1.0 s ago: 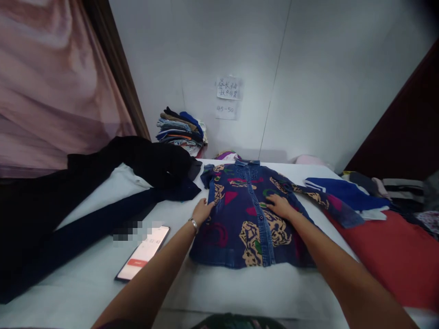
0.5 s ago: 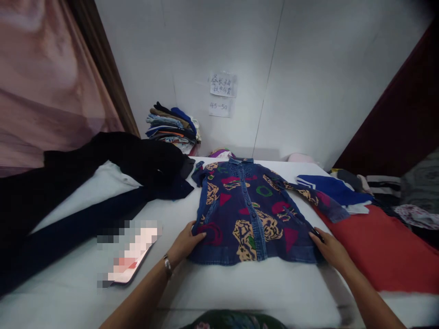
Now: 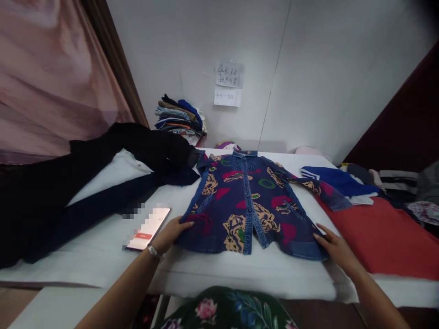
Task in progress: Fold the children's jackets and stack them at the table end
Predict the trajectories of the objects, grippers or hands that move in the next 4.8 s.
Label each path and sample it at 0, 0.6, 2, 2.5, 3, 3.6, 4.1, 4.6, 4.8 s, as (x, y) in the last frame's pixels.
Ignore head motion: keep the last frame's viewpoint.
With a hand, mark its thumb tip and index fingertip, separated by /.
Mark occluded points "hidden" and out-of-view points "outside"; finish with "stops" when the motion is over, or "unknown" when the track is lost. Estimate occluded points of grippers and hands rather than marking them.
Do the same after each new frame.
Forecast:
navy patterned denim-trimmed jacket: (248, 196) (251, 190) (260, 185) (255, 190) (250, 196) (246, 201) stops
left hand: (197, 222)/(196, 219) (191, 191)/(200, 191) (234, 185)/(232, 184) (209, 250)/(206, 248) (232, 235)/(227, 214) (175, 243)/(184, 230) (216, 242)/(224, 230) (221, 211)/(218, 225) (232, 236)/(231, 233)
right hand: (313, 234)/(314, 224) (323, 206)/(323, 196) (315, 221)/(312, 213) unknown

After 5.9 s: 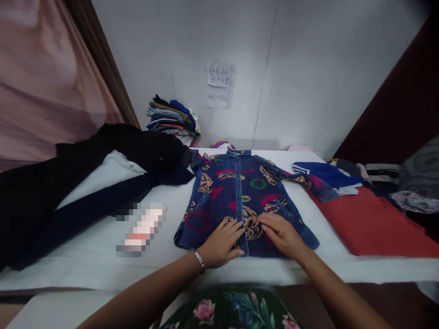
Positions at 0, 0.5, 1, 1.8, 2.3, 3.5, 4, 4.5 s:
navy patterned denim-trimmed jacket: (239, 196) (241, 196) (239, 196) (241, 196) (242, 195) (240, 196) (242, 199) (228, 198)
left hand: (242, 255)/(247, 234) (241, 239)/(245, 221) (240, 239)/(244, 222) (246, 221)/(248, 213) unknown
right hand: (265, 229)/(257, 222) (288, 208)/(287, 200) (325, 194)/(330, 187) (299, 175)/(290, 174) (251, 213)/(243, 212) (300, 223)/(303, 214) (295, 222)/(292, 207) (252, 237)/(240, 224)

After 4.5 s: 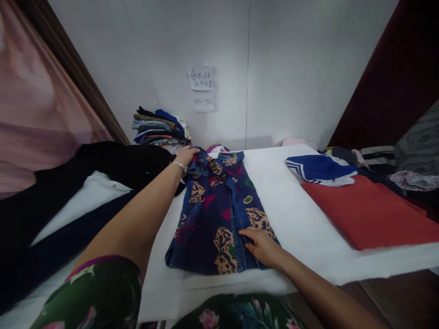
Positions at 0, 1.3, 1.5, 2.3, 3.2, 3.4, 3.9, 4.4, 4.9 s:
left hand: (202, 146)/(200, 145) (190, 161)/(187, 161) (188, 156)/(187, 160) (240, 209)/(240, 205) (259, 241)/(251, 232) (249, 230)/(248, 231) (246, 186)/(246, 190) (241, 164)/(235, 165) (232, 166)/(229, 164)
right hand: (248, 246)/(234, 234) (245, 230)/(242, 213) (245, 220)/(242, 208) (246, 163)/(245, 164) (239, 165)/(245, 160) (242, 172)/(251, 166) (247, 186)/(252, 175) (245, 187)/(248, 175) (245, 193)/(246, 178)

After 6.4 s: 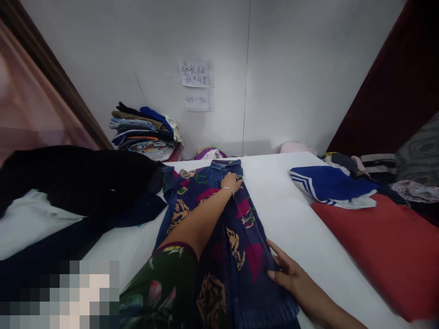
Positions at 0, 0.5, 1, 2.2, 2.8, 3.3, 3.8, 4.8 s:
left hand: (242, 181)/(238, 179) (245, 205)/(243, 196) (243, 219)/(242, 216) unknown
right hand: (270, 270)/(264, 239) (275, 293)/(266, 266) (275, 269)/(268, 244) (239, 269)/(232, 244) (238, 271)/(232, 244) stops

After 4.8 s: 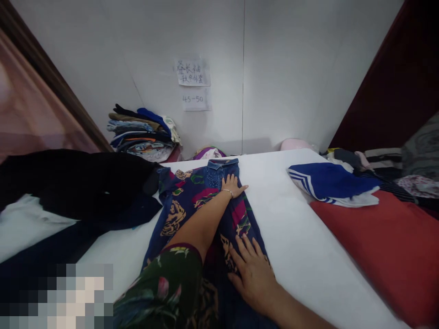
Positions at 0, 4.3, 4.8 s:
navy patterned denim-trimmed jacket: (209, 232) (240, 227) (244, 250)
left hand: (245, 184)/(237, 177) (132, 258)/(148, 239) (132, 281)/(140, 281)
right hand: (229, 276)/(226, 246) (334, 253)/(341, 240) (347, 284)/(347, 262)

